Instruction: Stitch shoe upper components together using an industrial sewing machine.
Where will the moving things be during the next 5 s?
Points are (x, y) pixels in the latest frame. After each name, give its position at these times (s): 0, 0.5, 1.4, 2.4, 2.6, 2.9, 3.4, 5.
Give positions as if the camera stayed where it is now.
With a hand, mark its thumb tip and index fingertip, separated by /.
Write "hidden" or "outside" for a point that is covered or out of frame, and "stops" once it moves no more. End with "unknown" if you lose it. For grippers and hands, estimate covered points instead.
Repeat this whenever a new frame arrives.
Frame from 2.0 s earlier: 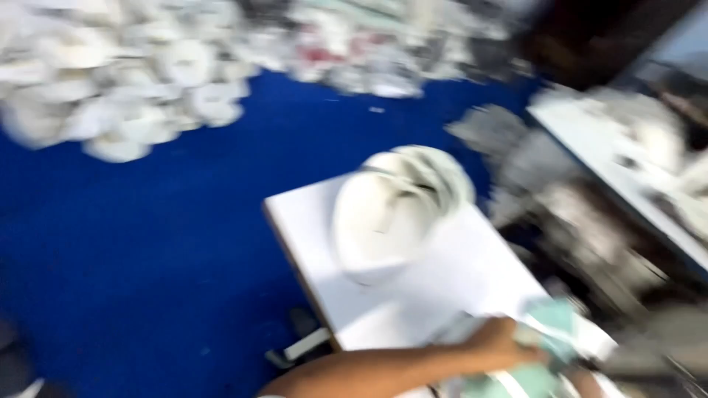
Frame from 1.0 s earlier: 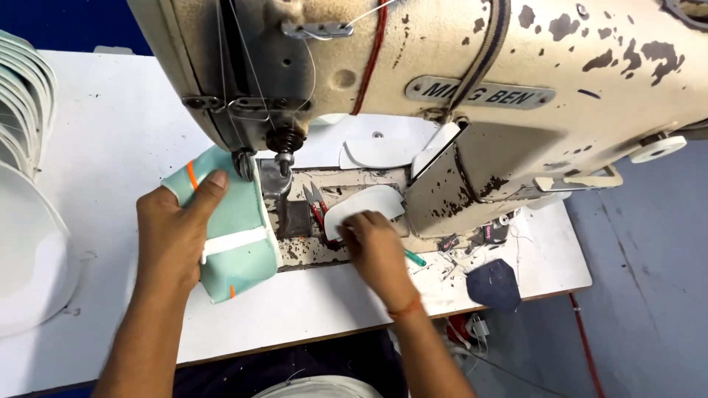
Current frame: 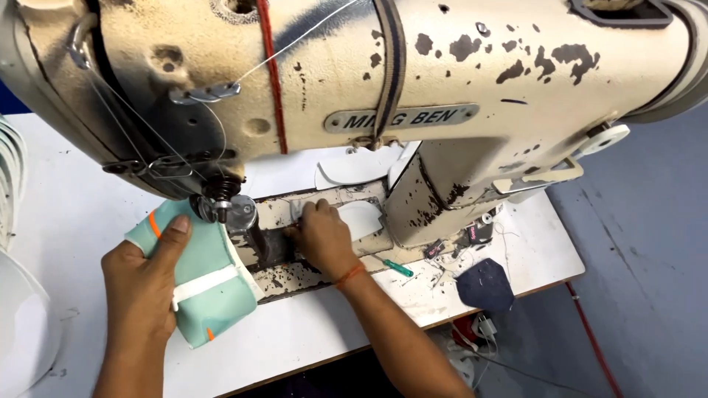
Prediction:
mint green shoe upper with orange stripes: (206, 276) (198, 282) (207, 282) (188, 310) (159, 308) (135, 300) (139, 241) (79, 278)
red thread snips: (298, 214) (303, 224) (322, 221) (325, 173) (332, 234) (346, 239) stops
left hand: (184, 222)/(187, 217) (181, 223)/(184, 215) (182, 227)/(187, 221) (185, 232)/(189, 225) (193, 228)/(199, 221) (196, 213)/(208, 210) (204, 191)/(214, 194) (191, 239)/(185, 202)
right hand: (286, 232)/(308, 226) (297, 253)/(312, 244) (340, 237)/(334, 208) (317, 177)/(325, 182) (319, 242)/(329, 230) (256, 281)/(250, 272) (256, 264)/(252, 266) (609, 172)/(646, 157)

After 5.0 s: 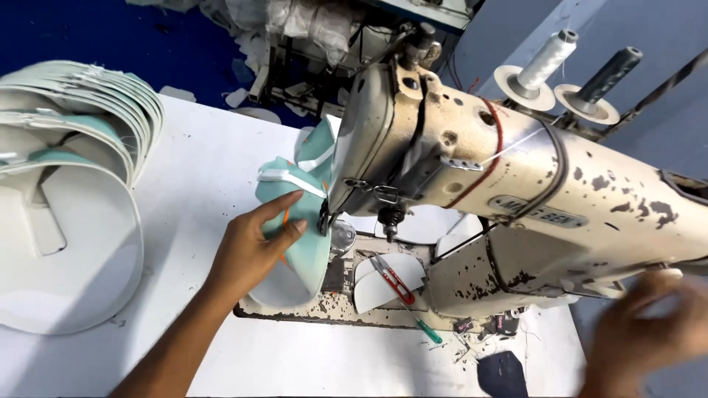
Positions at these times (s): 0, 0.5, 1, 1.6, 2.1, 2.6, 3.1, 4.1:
mint green shoe upper with orange stripes: (297, 227) (306, 214) (289, 199) (286, 210) stops
white half-round heel stiffener: (385, 282) (385, 282) (385, 282) (385, 282) (400, 269) (403, 278) (399, 252) (317, 364)
sewing machine handwheel: hidden hidden outside (703, 248) outside outside outside hidden
left hand: (305, 226)/(302, 196) (320, 216)/(311, 175) (276, 230)/(246, 213) (372, 289)/(366, 266) (359, 281)/(368, 276) (367, 284)/(368, 284) (366, 270)/(374, 258) (296, 353)/(299, 342)

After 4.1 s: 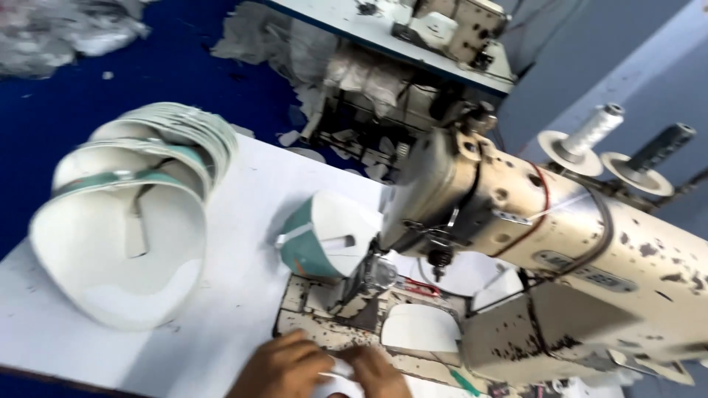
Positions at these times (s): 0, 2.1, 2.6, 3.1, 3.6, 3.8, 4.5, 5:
mint green shoe upper with orange stripes: (120, 250) (238, 347) (252, 366) (283, 329) (336, 286) (333, 276) (330, 299) (321, 286)
left hand: (316, 371)/(321, 360) (232, 321)/(237, 330) (253, 365)/(251, 333) (295, 338)/(287, 316) (341, 268)/(333, 288) (339, 266)/(327, 285) (336, 263)/(334, 270) (329, 254)/(331, 255)

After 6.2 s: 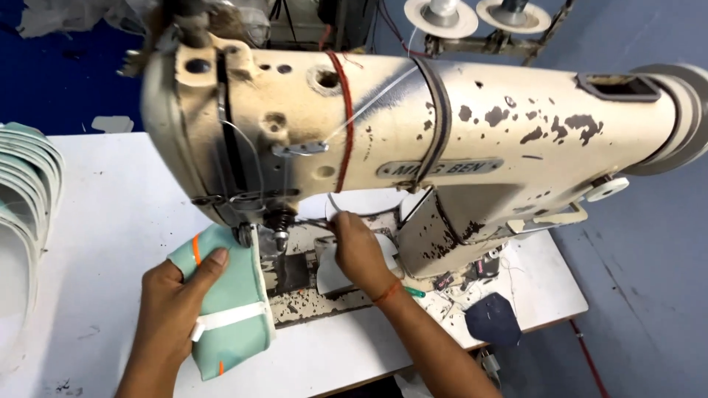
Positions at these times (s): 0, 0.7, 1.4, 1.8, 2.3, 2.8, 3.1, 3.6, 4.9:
mint green shoe upper with orange stripes: (230, 301) (232, 307) (219, 310) (209, 318) (205, 311) (218, 295) (219, 294) (206, 292) (196, 272)
red thread snips: (330, 223) (333, 222) (336, 221) hidden hidden hidden hidden (335, 282) (335, 282)
sewing machine handwheel: (675, 119) (675, 119) (675, 119) (675, 119) (675, 119) (675, 119) (675, 119) hidden (684, 145)
left hand: (221, 256)/(227, 252) (222, 258)/(229, 254) (222, 262)/(230, 257) (220, 268)/(234, 266) (218, 266)/(231, 263) (222, 241)/(233, 245) (205, 243)/(210, 246) (230, 314)/(193, 255) (228, 272)/(217, 238)
right hand: (340, 234)/(334, 224) (287, 205)/(287, 214) (339, 220)/(348, 227) (301, 250)/(297, 241) (296, 265)/(299, 270) (270, 308)/(271, 308) (273, 316)/(275, 316) (268, 313)/(269, 319) (688, 156)/(653, 128)

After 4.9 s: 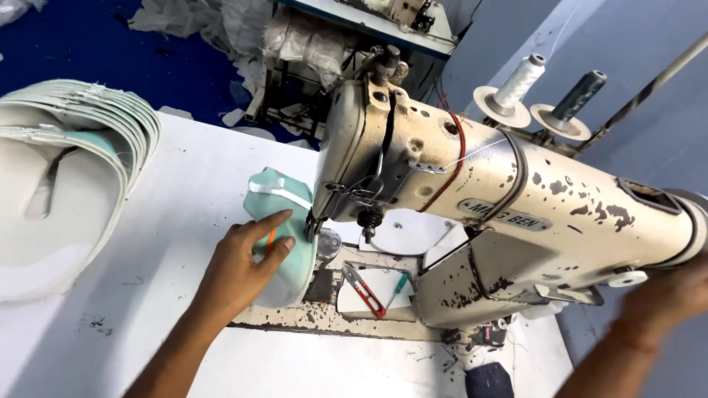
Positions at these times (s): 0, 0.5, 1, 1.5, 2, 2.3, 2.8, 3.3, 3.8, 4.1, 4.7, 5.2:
mint green shoe upper with orange stripes: (280, 234) (286, 224) (252, 166) (270, 208) stops
mint green shoe upper with orange stripes: (58, 212) (58, 212) (58, 212) (58, 212) (58, 212) (58, 212) (58, 212) (58, 212) (90, 202) (220, 243) (198, 335) (218, 341)
red thread snips: (364, 291) (364, 291) (364, 291) (364, 291) (382, 287) (382, 292) (419, 314) (398, 323) stops
white half-round heel stiffener: (374, 292) (374, 292) (374, 292) (374, 292) (383, 276) (386, 279) (371, 293) (296, 324) (291, 328) (292, 303) outside hidden
left hand: (295, 246)/(290, 217) (296, 244)/(293, 209) (262, 220)/(249, 190) (287, 301)/(286, 290) (360, 304)/(355, 276) (353, 300)/(363, 269) (338, 293)/(342, 280) (230, 286)/(232, 276) (75, 251)/(30, 247) (157, 352)/(149, 319) (191, 330)/(201, 326) (208, 335)/(207, 323)
right hand: (691, 244)/(665, 217) (705, 261)/(686, 233) outside/(694, 204) (388, 314)/(397, 291) (396, 313)/(399, 298) (391, 309)/(396, 304) (416, 333)/(428, 330) (300, 341)/(319, 322) (307, 344)/(318, 329) (313, 284)/(289, 283) (247, 372)/(251, 361) (251, 378)/(236, 314)

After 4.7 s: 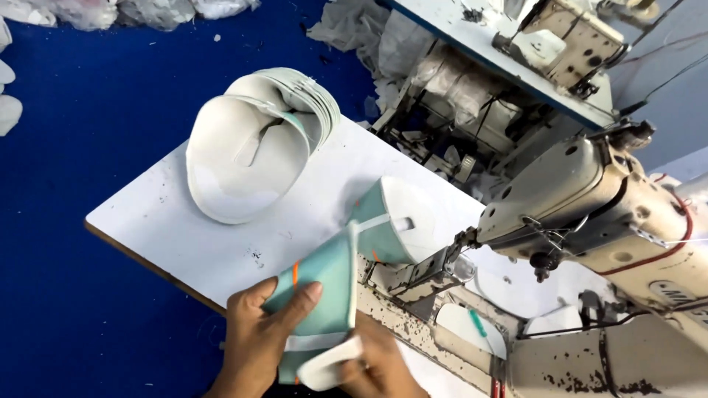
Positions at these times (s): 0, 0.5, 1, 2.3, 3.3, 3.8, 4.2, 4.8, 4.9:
mint green shoe upper with orange stripes: (315, 304) (334, 317) (356, 304) (383, 287) (388, 280) (382, 283) (383, 280) (376, 280) (375, 282)
red thread snips: (497, 381) (497, 381) (497, 381) (497, 381) hidden hidden hidden (475, 307) (458, 284)
left hand: (315, 298)/(318, 297) (328, 308)/(324, 297) (374, 291)/(368, 276) (409, 255)/(404, 262) (413, 253)/(409, 258) (404, 248)/(399, 245) (407, 243)/(401, 238) (398, 242)/(393, 238) (397, 243)/(391, 237)
right hand: (343, 356)/(344, 347) (364, 362)/(351, 299) (385, 336)/(368, 315) (526, 341)/(534, 334) (463, 288)/(471, 295) (477, 353)/(487, 353) (474, 372)/(489, 374) (458, 317)/(464, 309) (439, 286)/(448, 285)

